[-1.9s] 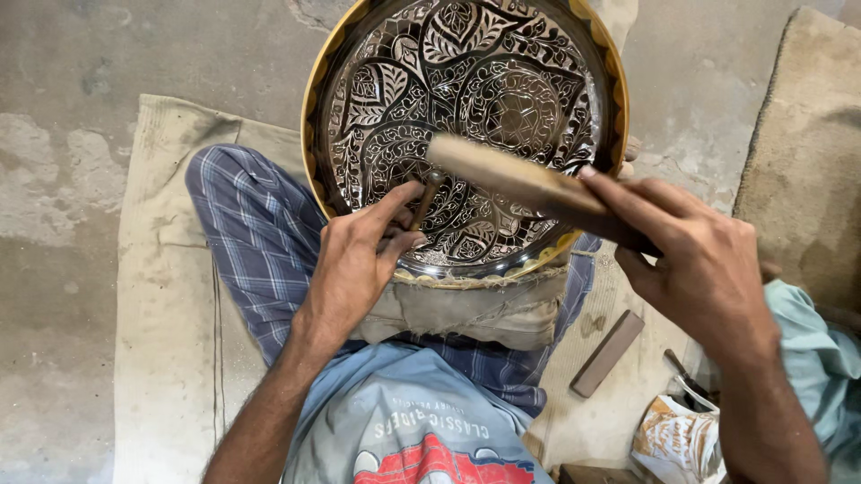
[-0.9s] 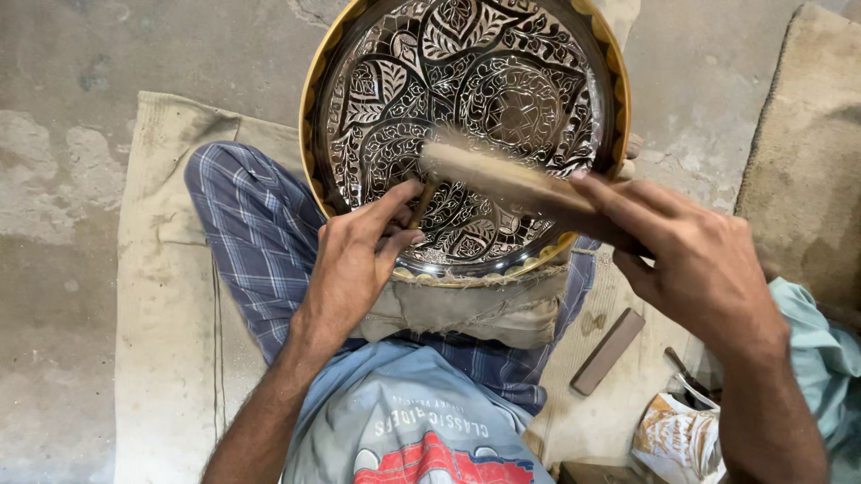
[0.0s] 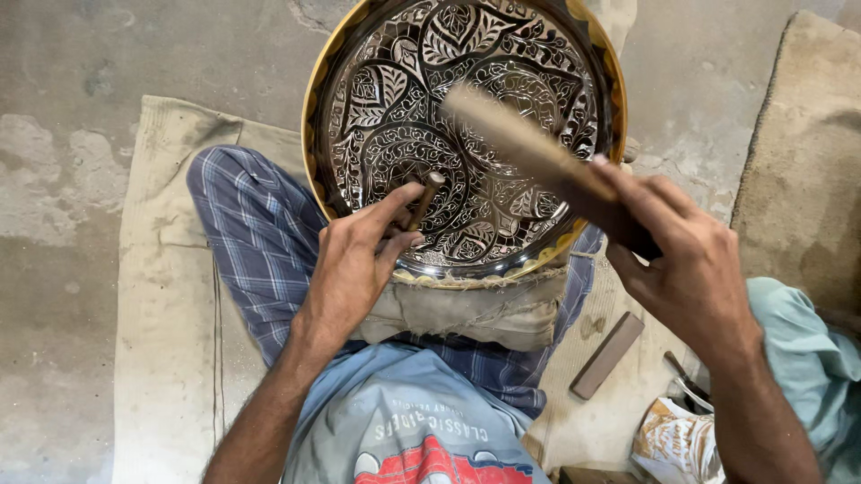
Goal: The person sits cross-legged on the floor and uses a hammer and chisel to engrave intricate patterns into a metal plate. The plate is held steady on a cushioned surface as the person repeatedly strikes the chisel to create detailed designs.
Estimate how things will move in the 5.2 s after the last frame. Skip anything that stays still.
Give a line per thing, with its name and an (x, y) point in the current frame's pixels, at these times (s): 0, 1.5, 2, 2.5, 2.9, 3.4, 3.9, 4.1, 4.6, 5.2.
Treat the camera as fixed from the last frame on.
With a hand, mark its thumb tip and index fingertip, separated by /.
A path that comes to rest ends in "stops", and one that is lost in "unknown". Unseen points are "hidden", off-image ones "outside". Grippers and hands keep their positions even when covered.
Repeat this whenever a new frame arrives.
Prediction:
wooden stick mallet: (572, 181) (564, 156) (557, 160) (561, 190) (562, 149) (555, 148) (566, 175) (563, 164) (564, 188) (557, 168)
right hand: (616, 241)/(606, 165) (576, 234)/(592, 158) (594, 223)/(585, 142) (595, 234)/(571, 168) (589, 213)/(593, 129) (592, 226)/(594, 140) (610, 225)/(591, 153) (601, 226)/(595, 149) (588, 236)/(566, 176) (601, 221)/(591, 147)

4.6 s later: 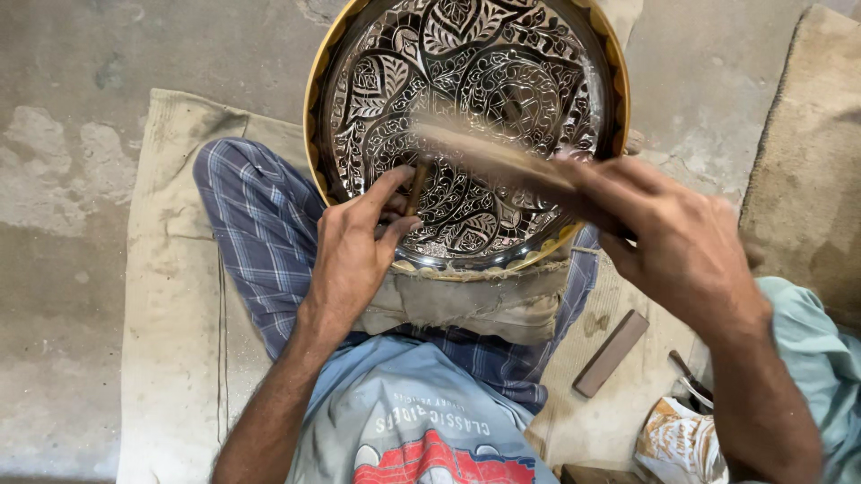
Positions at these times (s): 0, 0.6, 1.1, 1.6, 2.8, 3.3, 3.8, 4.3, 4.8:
wooden stick mallet: (565, 184) (558, 165) (576, 187) (575, 186) (568, 200) (578, 144) (566, 157) (560, 164) (569, 186)
right hand: (590, 233)/(567, 172) (603, 217)/(592, 143) (614, 230)/(587, 163) (606, 226)/(580, 164) (604, 243)/(570, 177) (607, 220)/(611, 138) (593, 224)/(588, 148) (597, 224)/(581, 157) (599, 232)/(579, 188)

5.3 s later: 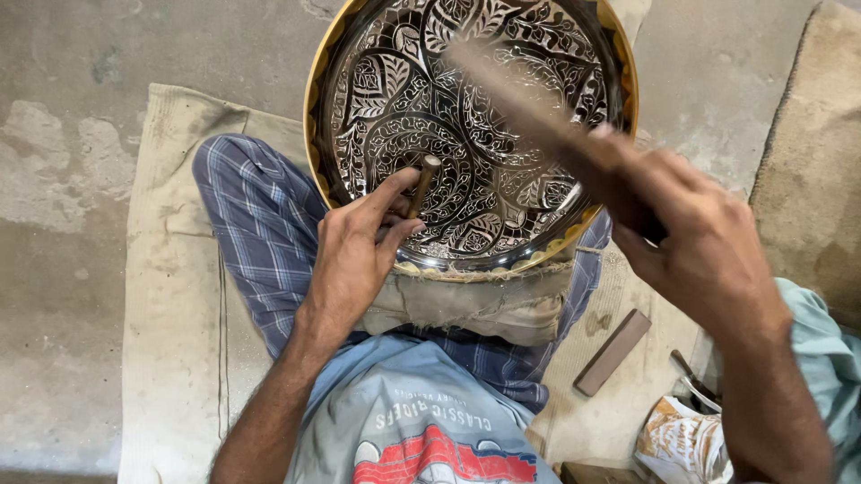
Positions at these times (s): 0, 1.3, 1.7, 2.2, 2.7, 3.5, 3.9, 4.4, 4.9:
wooden stick mallet: (576, 152) (565, 176) (570, 201) (572, 167) (563, 187) (568, 194) (574, 208) (573, 188) (580, 202)
right hand: (619, 221)/(613, 143) (615, 217)/(597, 156) (611, 241)/(576, 177) (610, 236)/(601, 161) (593, 253)/(589, 168) (598, 253)/(600, 167) (612, 260)/(592, 181) (614, 247)/(600, 172) (619, 239)/(583, 172)

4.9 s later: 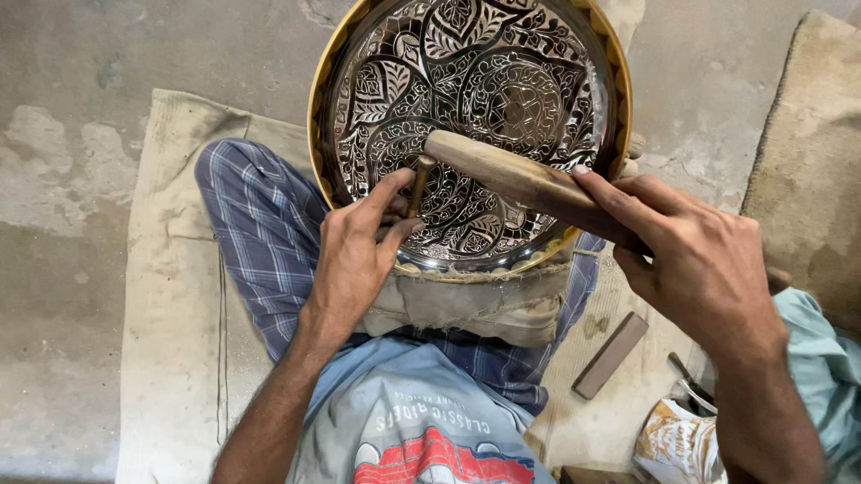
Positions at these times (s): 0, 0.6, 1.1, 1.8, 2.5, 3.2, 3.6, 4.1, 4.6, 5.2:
wooden stick mallet: (579, 206) (687, 219) (568, 196) (572, 199) (573, 171) (576, 195) (573, 146) (571, 139) (575, 175) (571, 149)
right hand: (618, 243)/(582, 176) (531, 296)/(551, 266) (600, 239)/(580, 170) (609, 241)/(581, 175) (612, 223)/(603, 147) (618, 234)/(582, 167) (606, 221)/(606, 136) (598, 213)/(601, 135) (618, 226)/(600, 151) (596, 215)/(603, 130)

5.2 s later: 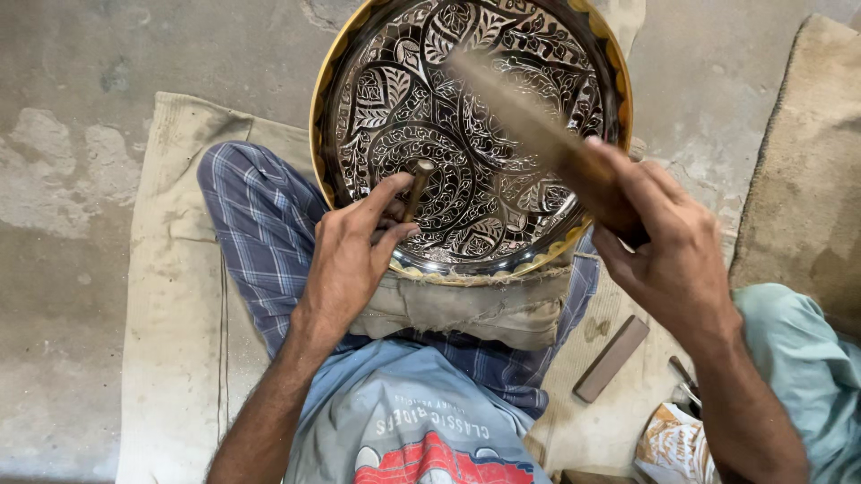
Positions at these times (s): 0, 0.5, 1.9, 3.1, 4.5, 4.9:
wooden stick mallet: (568, 155) (569, 195) (574, 162) (572, 205) (560, 231) (617, 210)
right hand: (593, 219)/(599, 135) (605, 231)/(581, 169) (605, 228)/(612, 148) (604, 254)/(585, 182) (587, 282)/(573, 205) (586, 278)/(616, 221)

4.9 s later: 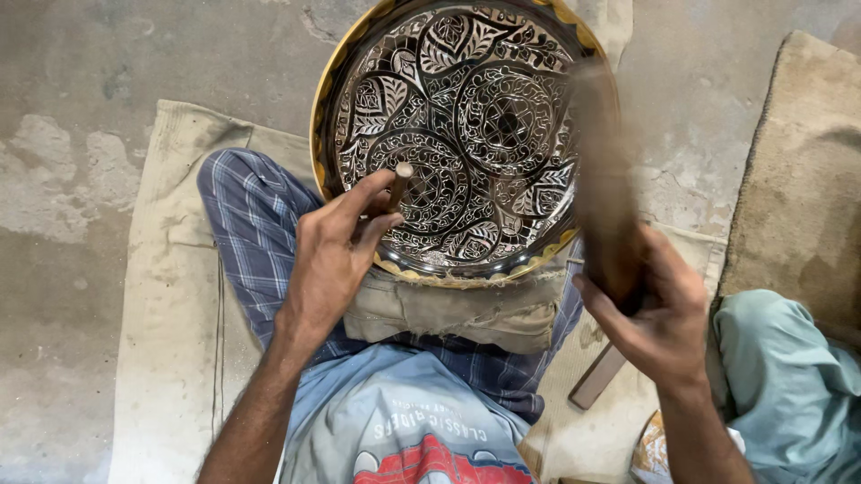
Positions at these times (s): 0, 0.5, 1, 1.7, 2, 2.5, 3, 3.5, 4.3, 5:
wooden stick mallet: (608, 215) (598, 168) (543, 204) (550, 203) (556, 201) (546, 185) (549, 166) (549, 189) (542, 185) (556, 179)
right hand: (579, 283)/(607, 225) (548, 279)/(564, 238) (579, 251)/(559, 181) (588, 255)/(564, 180) (593, 253)/(569, 180) (589, 237)/(579, 165) (583, 225)/(586, 150) (588, 249)/(581, 168) (576, 249)/(562, 187) (595, 241)/(590, 159)

